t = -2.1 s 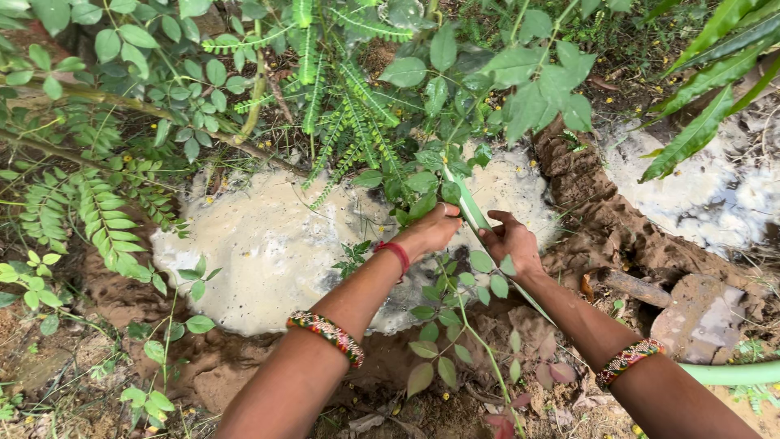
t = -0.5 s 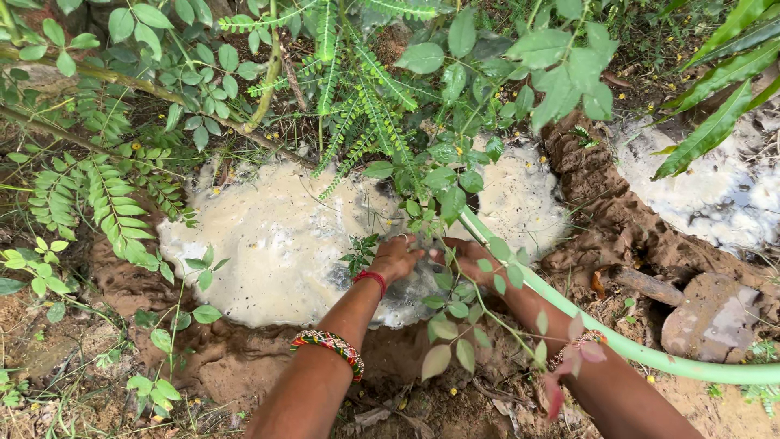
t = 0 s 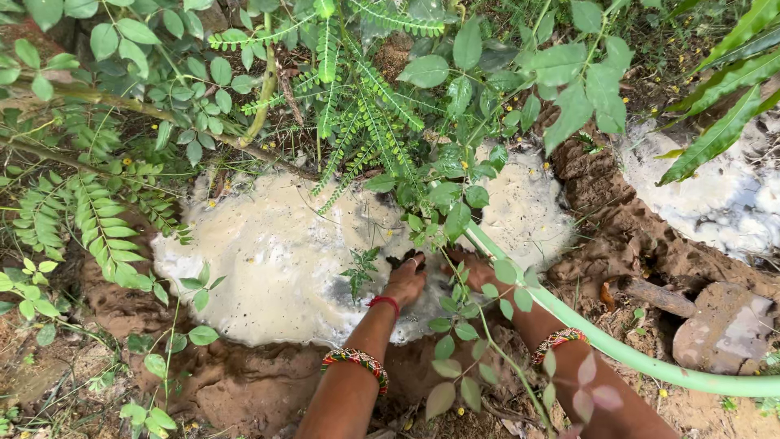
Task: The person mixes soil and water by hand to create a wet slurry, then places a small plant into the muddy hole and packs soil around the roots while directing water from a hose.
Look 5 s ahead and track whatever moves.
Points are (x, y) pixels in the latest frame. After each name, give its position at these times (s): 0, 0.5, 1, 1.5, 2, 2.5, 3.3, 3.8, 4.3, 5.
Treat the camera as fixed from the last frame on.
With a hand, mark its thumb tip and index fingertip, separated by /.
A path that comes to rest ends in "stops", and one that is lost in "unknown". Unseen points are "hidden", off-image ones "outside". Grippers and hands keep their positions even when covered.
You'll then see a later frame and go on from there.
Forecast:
left hand: (427, 273)/(422, 255) (430, 300)/(428, 292) (424, 314)/(428, 314) (452, 320)/(466, 321) (448, 341)/(435, 319) (449, 360)/(458, 348) (407, 329)/(407, 329) (376, 307)/(382, 283) (388, 320)/(384, 323) (354, 374)/(365, 358)
right hand: (444, 267)/(444, 257) (445, 289)/(441, 282) (456, 297)/(452, 293) (495, 334)/(486, 335) (495, 325)/(484, 324) (492, 345)/(483, 329) (423, 321)/(421, 296) (404, 300)/(410, 279) (402, 319)/(406, 310) (387, 392)/(377, 376)

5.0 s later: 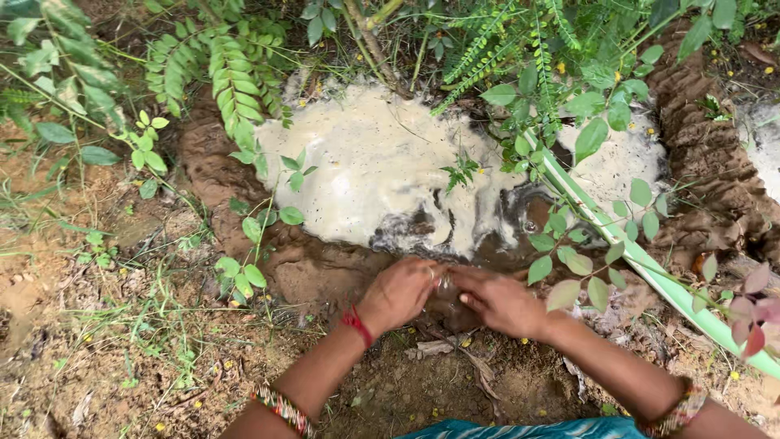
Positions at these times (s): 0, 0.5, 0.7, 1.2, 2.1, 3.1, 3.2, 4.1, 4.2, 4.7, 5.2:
left hand: (430, 280)/(441, 269) (393, 233)/(397, 219) (375, 224)/(374, 213) (373, 228)/(371, 223) (388, 237)/(377, 250) (421, 233)/(414, 237) (429, 233)/(423, 230) (412, 250)/(412, 250) (407, 254)/(408, 253) (367, 271)/(376, 266) (344, 238)/(356, 224)
right hand: (461, 302)/(450, 288) (425, 235)/(421, 238) (391, 227)/(387, 214) (385, 227)/(386, 211) (396, 248)/(391, 251) (445, 229)/(448, 221) (448, 232)/(451, 223) (443, 249)/(442, 249) (441, 250)/(440, 252) (409, 288)/(390, 272) (390, 234)/(384, 244)

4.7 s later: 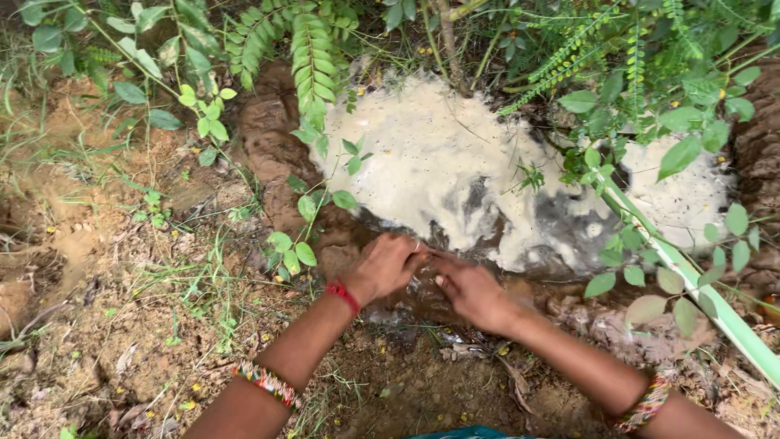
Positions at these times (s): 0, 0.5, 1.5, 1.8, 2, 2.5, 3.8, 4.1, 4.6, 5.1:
left hand: (411, 263)/(420, 259) (392, 227)/(405, 214) (396, 244)/(394, 244) (392, 237)/(390, 231) (361, 249)/(362, 252) (378, 238)/(362, 250) (466, 253)/(458, 251) (475, 258)/(473, 267) (485, 293)/(490, 291) (521, 258)/(516, 254)
right hand: (454, 286)/(434, 266) (439, 229)/(430, 238) (422, 240)/(427, 242) (397, 247)/(392, 247) (398, 277)/(387, 252) (402, 234)/(391, 228) (486, 262)/(485, 255) (497, 268)/(499, 274) (526, 315)/(502, 284) (538, 249)/(533, 234)

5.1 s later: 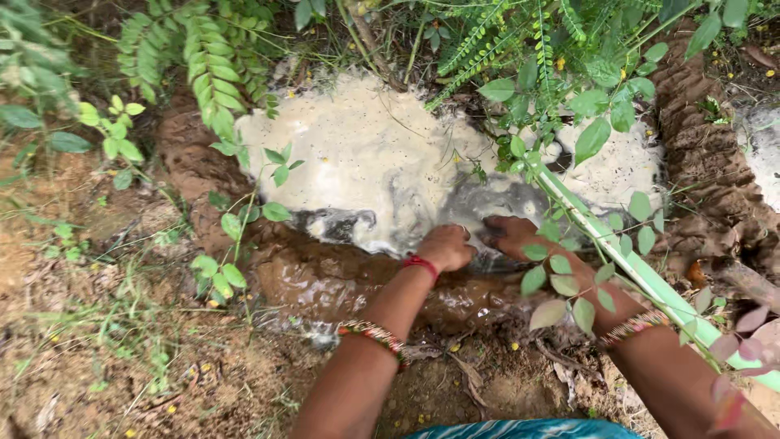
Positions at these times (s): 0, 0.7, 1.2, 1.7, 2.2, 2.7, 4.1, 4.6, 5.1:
left hand: (466, 252)/(463, 248) (465, 259)/(465, 261) (481, 254)/(469, 263) (474, 305)/(483, 300) (431, 257)/(432, 265) (382, 238)/(382, 228) (325, 299)/(352, 269) (321, 220)/(327, 208) (333, 237)/(332, 236)
right hand: (485, 240)/(480, 226) (488, 254)/(494, 245) (511, 267)/(498, 259) (524, 320)/(518, 308) (492, 256)/(480, 247) (398, 241)/(401, 212) (390, 310)/(355, 277) (356, 234)/(352, 223) (356, 249)/(360, 232)

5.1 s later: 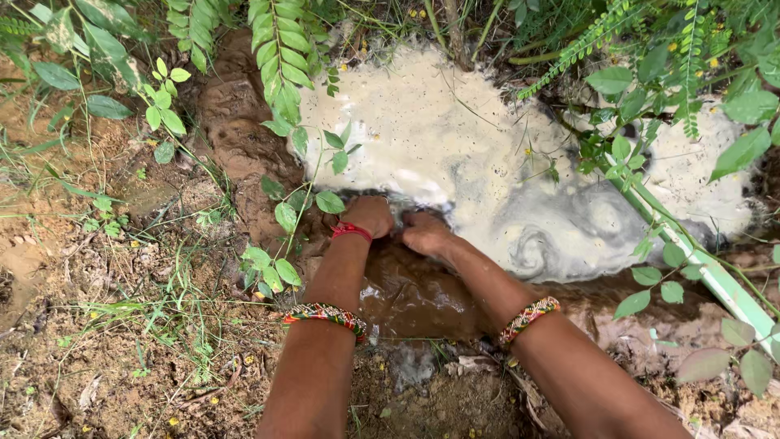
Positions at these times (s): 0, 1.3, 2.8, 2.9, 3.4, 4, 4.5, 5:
left hand: (378, 224)/(375, 223) (358, 221)/(364, 205) (463, 227)/(460, 191) (460, 223)/(458, 193) (435, 214)/(432, 200) (431, 245)/(419, 228) (417, 262)/(418, 254) (425, 298)/(429, 273)
right hand: (405, 241)/(407, 221) (404, 222)/(395, 212) (483, 216)/(479, 190) (479, 216)/(477, 185) (460, 217)/(455, 200) (459, 248)/(451, 238) (466, 285)/(449, 263) (483, 309)/(448, 276)

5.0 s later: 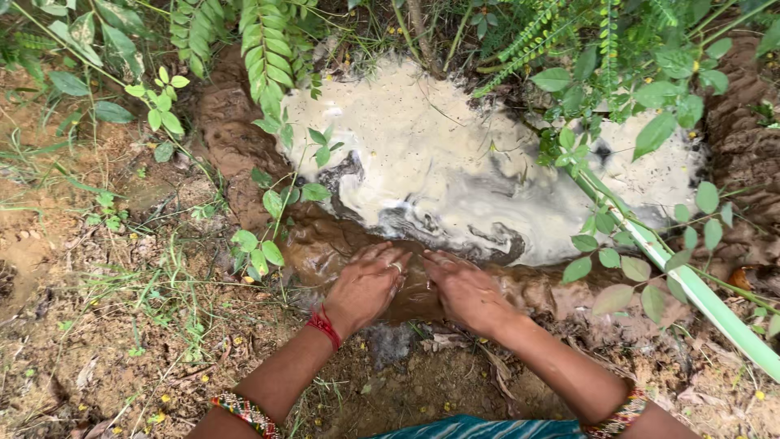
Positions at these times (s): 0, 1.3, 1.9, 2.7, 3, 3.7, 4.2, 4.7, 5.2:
left hand: (399, 277)/(404, 255) (546, 251)/(532, 235) (553, 259)/(541, 260) (610, 292)/(604, 290) (565, 312)/(563, 289) (533, 328)/(535, 284) (507, 327)/(512, 285) (466, 329)/(460, 281) (422, 248)/(430, 229)
right hand: (452, 285)/(421, 257) (552, 228)/(558, 207) (570, 256)/(570, 245) (636, 303)/(623, 275) (603, 292)/(607, 274) (549, 310)/(556, 291) (539, 287)/(531, 262) (473, 308)/(480, 263) (496, 252)/(496, 231)

